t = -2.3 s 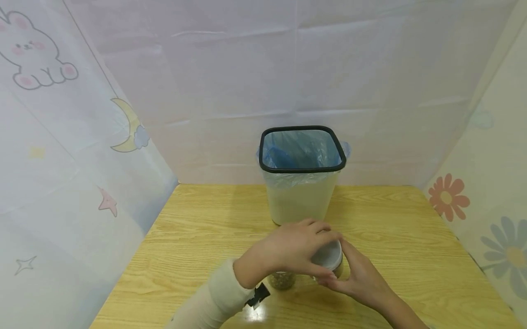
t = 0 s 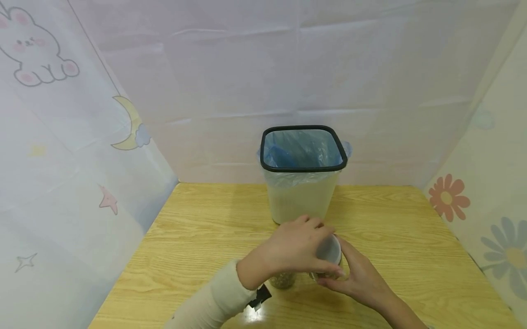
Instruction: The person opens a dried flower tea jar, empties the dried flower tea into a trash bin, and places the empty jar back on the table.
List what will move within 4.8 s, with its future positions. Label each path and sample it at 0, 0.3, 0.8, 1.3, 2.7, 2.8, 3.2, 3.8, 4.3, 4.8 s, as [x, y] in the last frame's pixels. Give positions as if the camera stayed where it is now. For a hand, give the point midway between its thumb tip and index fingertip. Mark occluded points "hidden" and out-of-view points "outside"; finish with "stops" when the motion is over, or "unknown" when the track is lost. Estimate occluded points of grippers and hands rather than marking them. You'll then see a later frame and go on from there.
clear jar of dried flower tea: [328, 265] [328, 266] [328, 268] [328, 266] [326, 253] [329, 251] [341, 245] [358, 234] [362, 220] [370, 202]
translucent round plastic lid: [324, 250] [323, 253] [325, 255] [326, 253] [284, 236] [280, 235] [266, 234] [237, 238] [226, 247] [223, 257]
left hand: [344, 255] [346, 263] [343, 266] [345, 259] [304, 237] [299, 236] [284, 235] [254, 238] [241, 248] [238, 258]
right hand: [327, 256] [328, 261] [329, 258] [328, 256] [333, 251] [335, 249] [347, 244] [363, 233] [368, 222] [375, 204]

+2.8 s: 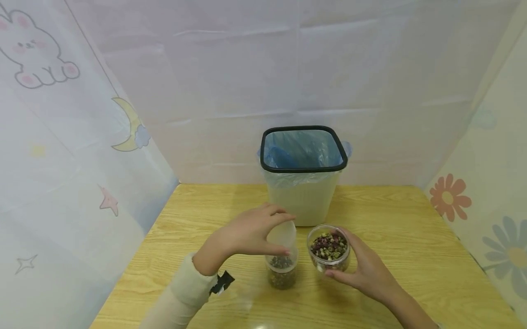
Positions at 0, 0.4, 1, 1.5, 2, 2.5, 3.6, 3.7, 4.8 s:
clear jar of dried flower tea: [329, 251] [342, 246] [358, 234] [363, 221] [371, 202] [376, 187] [378, 165] [377, 164] [360, 142]
translucent round plastic lid: [280, 236] [266, 235] [237, 239] [226, 248] [224, 258] [222, 263] [221, 266] stops
left hand: [299, 236] [284, 235] [255, 239] [242, 249] [239, 258] [238, 267] [238, 273] [239, 272] [258, 188]
right hand: [336, 249] [347, 244] [364, 234] [368, 222] [376, 204] [381, 189] [383, 166] [382, 164] [366, 141]

